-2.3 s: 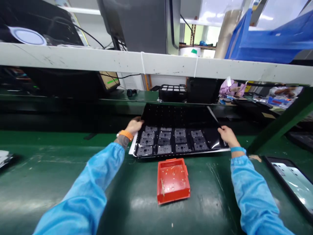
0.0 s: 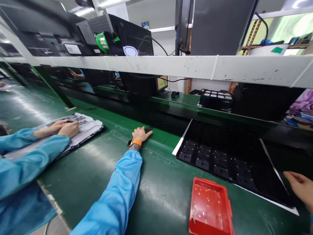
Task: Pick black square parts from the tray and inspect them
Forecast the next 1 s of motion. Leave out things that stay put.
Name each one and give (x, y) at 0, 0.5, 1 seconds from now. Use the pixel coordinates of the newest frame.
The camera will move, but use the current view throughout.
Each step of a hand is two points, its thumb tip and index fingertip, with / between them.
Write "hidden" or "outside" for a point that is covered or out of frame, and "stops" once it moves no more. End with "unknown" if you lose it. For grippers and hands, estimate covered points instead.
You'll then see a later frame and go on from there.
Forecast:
small black square part: (149, 129) (153, 127) (237, 151)
left hand: (151, 131)/(144, 128) (154, 129)/(151, 128) (238, 159)/(236, 155)

